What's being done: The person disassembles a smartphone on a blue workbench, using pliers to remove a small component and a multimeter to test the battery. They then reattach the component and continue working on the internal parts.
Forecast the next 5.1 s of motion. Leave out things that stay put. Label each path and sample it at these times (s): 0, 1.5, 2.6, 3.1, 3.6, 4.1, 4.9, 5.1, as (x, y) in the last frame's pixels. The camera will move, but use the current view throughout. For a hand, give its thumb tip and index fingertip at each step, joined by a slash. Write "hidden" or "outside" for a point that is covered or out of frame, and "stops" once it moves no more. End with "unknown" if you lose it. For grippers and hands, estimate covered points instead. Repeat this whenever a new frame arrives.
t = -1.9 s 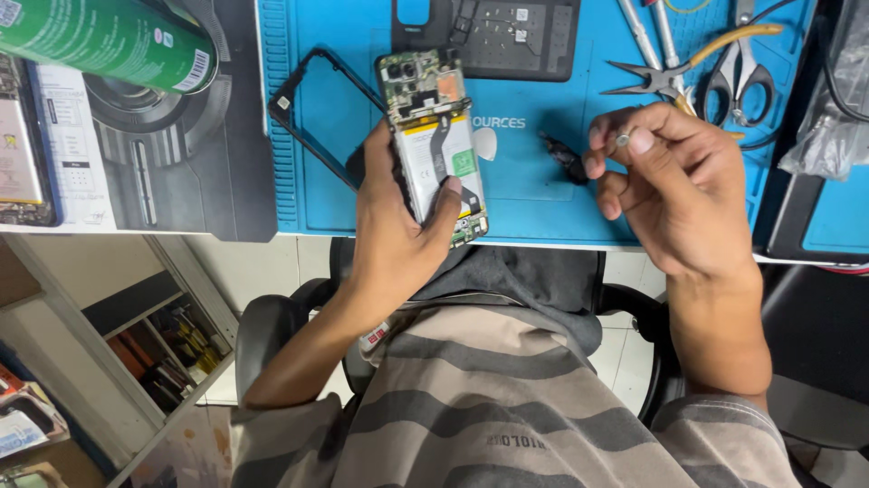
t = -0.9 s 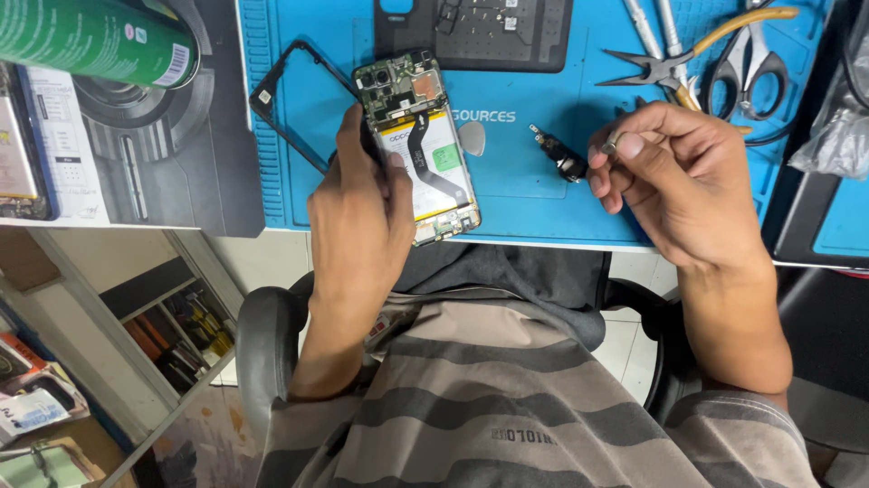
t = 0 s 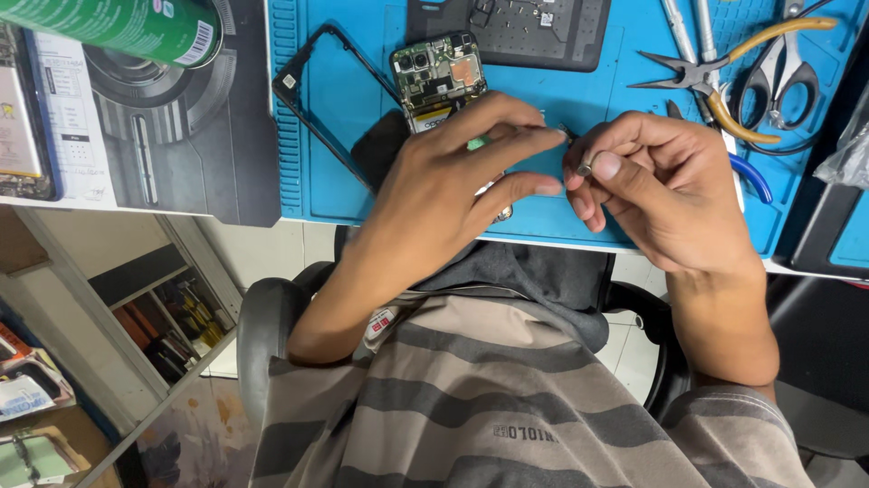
tiny round metal component: (587, 165) (585, 231) (682, 222) (674, 208) (664, 196) (655, 199) (642, 192) (640, 196)
black and silver speaker module: (568, 136) (568, 136) (568, 136) (599, 158) (600, 149) (595, 169) (642, 159) (647, 158)
left hand: (551, 190)/(552, 138) (568, 234)/(569, 224) (519, 156)/(593, 94) (533, 146)/(597, 94) (521, 152)/(565, 126) (527, 152)/(570, 132) (613, 170)/(628, 62) (619, 168)/(613, 67)
right hand: (603, 159)/(595, 171) (584, 240)/(602, 226) (700, 196)/(702, 208) (687, 192)/(697, 194) (669, 175)/(687, 182) (652, 180)/(677, 185) (648, 180)/(666, 179) (648, 185)/(668, 181)

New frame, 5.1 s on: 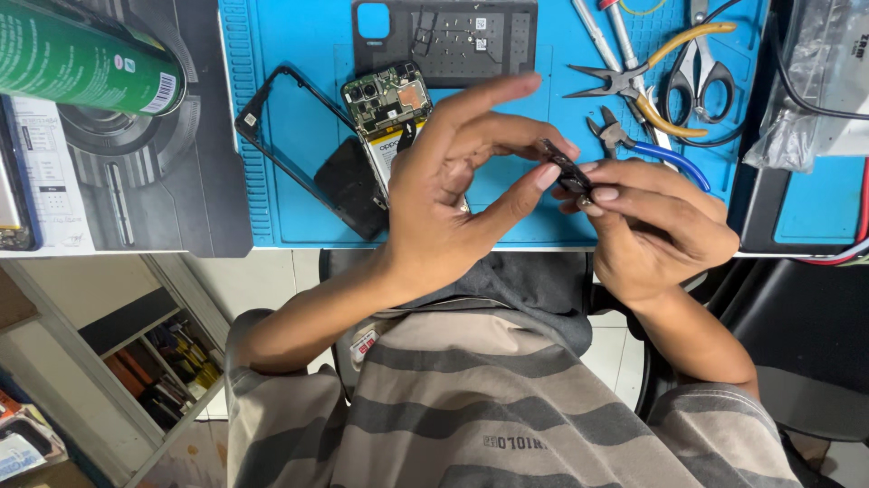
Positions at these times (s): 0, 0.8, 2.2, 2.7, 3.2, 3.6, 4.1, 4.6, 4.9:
tiny round metal component: (584, 202) (588, 233) (586, 249) (578, 241) hidden hidden hidden hidden hidden
black and silver speaker module: (566, 168) (573, 223) (599, 242) (591, 236) (590, 239) (590, 277) (593, 276) (573, 263) (573, 259)
left hand: (552, 178)/(526, 91) (564, 230)/(555, 178) (570, 243)/(558, 210) (567, 239)/(551, 202) (567, 251)/(548, 216) (568, 285)/(553, 258) (573, 290)/(549, 259) (557, 283)/(531, 243) (562, 283)/(539, 243)
right hand: (590, 191)/(606, 186) (605, 210)/(607, 218) (592, 232)/(603, 236) (591, 231)/(596, 232) (588, 231)/(596, 230) (554, 285)/(594, 260) (566, 286)/(587, 257) (566, 268)/(588, 241) (568, 263)/(596, 238)

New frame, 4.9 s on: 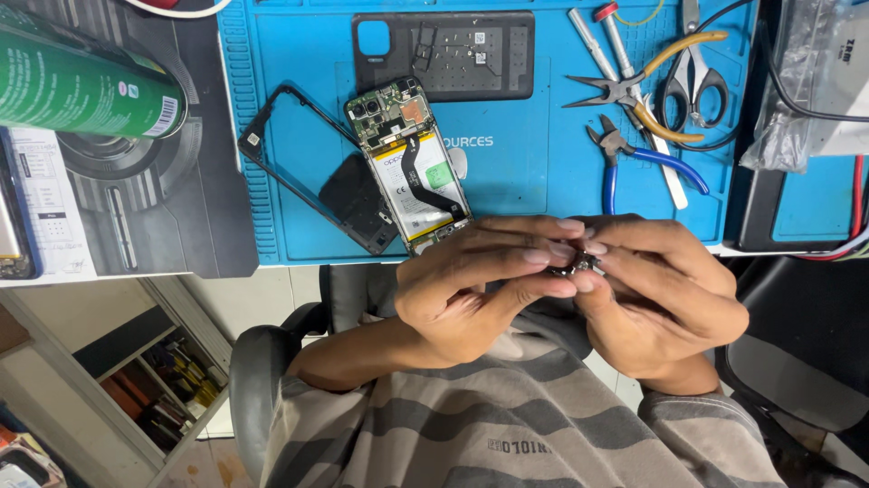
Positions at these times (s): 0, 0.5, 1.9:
black and silver speaker module: (576, 264) (569, 253) (547, 209)
left hand: (566, 289)/(543, 251) (567, 274)/(548, 221) (541, 230)/(523, 191)
right hand: (571, 268)/(597, 243) (571, 255)/(587, 233) (567, 203)/(574, 195)

